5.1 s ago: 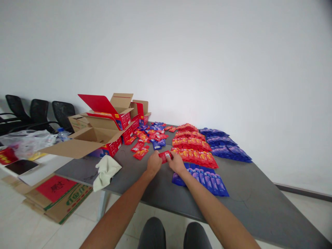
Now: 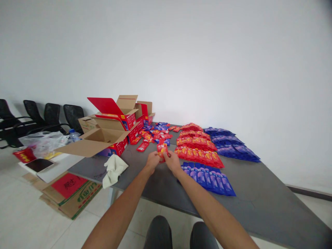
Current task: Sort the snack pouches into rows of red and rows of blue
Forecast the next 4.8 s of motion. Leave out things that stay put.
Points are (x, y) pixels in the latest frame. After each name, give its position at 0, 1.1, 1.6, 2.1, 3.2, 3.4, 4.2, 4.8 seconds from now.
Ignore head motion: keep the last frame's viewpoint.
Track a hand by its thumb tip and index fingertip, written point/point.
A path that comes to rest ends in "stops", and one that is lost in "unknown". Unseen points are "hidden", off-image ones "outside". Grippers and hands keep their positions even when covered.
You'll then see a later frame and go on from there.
red snack pouch: (162, 150) (198, 157) (210, 156) (210, 156) hidden hidden hidden hidden
red snack pouch: (143, 147) (143, 147) (143, 147) (143, 147) (143, 147) (143, 144) (152, 150) (163, 149)
left hand: (163, 157)/(163, 155) (195, 161)/(195, 156) (209, 160)/(208, 156) (209, 160)/(208, 157) (156, 152)/(155, 150) (149, 151)/(148, 148) (147, 153)/(149, 152) (162, 158)/(160, 155)
right hand: (164, 152)/(164, 156) (200, 162)/(202, 157) unknown

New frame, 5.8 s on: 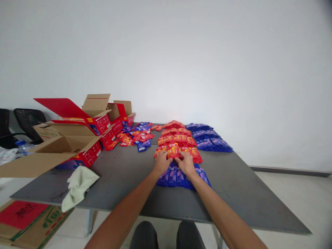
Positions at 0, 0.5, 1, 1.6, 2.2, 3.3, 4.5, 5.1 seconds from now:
red snack pouch: (174, 152) (181, 152) (181, 152) hidden hidden hidden hidden hidden
red snack pouch: hidden hidden hidden hidden hidden hidden (135, 159) (143, 161)
left hand: (171, 159)/(170, 154) (179, 157)/(177, 153) (179, 157)/(178, 153) (163, 153)/(163, 151) (136, 144)/(136, 141) (135, 138)/(136, 140) (130, 145)/(131, 148) (137, 143)/(138, 149)
right hand: (177, 157)/(178, 151) (185, 157)/(186, 153) (185, 158)/(186, 153) (165, 152)/(165, 148) (141, 143)/(142, 137) (140, 140)/(137, 137) (139, 184)/(131, 175) (151, 161)/(148, 163)

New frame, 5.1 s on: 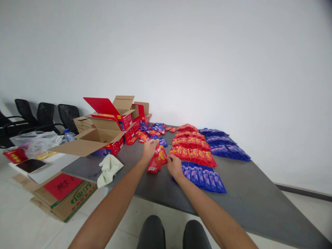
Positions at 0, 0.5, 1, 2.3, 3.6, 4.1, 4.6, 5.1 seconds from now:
red snack pouch: (162, 156) (183, 153) (191, 151) hidden hidden hidden hidden hidden
red snack pouch: (154, 165) (154, 165) (154, 165) (154, 165) (162, 162) (162, 158) (166, 152) (181, 149)
left hand: (159, 139)/(158, 145) (180, 160)/(180, 152) (189, 155)/(190, 151) (170, 158)/(168, 154) (163, 152)/(162, 153) (165, 153)/(163, 153) (167, 160)/(165, 155) (181, 157)/(179, 149)
right hand: (168, 158)/(166, 159) (187, 155)/(186, 153) (193, 155)/(192, 152) (176, 158)/(175, 156) (165, 159)/(166, 161) (165, 159)/(167, 163) (169, 159)/(170, 156) (183, 156)/(185, 150)

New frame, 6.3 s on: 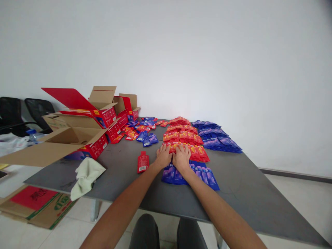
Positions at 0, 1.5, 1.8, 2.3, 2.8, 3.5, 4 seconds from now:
red snack pouch: (143, 163) (149, 155) (150, 158) (148, 164) (152, 164) (180, 154) (195, 150)
left hand: (171, 154)/(170, 147) (150, 162)/(150, 161) (151, 167)/(150, 164) (147, 153)/(148, 153) (153, 150)/(154, 151) (178, 160)/(175, 148) (190, 157)/(191, 148)
right hand: (174, 153)/(175, 148) (151, 163)/(153, 164) (150, 163)/(150, 161) (151, 168)/(151, 166) (154, 167)/(153, 166) unknown

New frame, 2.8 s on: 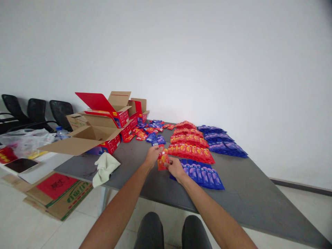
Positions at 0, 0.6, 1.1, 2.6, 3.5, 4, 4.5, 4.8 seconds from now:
red snack pouch: (163, 160) (186, 152) (198, 151) (185, 152) hidden hidden hidden hidden
blue snack pouch: (151, 138) (151, 138) (151, 138) (151, 138) (151, 138) (150, 139) (147, 144) (147, 149)
small bunch of blue snack pouches: (159, 141) (159, 141) (159, 141) (159, 141) (159, 137) (158, 141) (157, 149) (159, 153)
left hand: (164, 148)/(164, 150) (185, 158)/(183, 148) (196, 157)/(197, 149) (183, 156)/(182, 149) (158, 147)/(159, 141) (155, 148)/(157, 146) (153, 155)/(152, 154) (149, 159)/(150, 155)

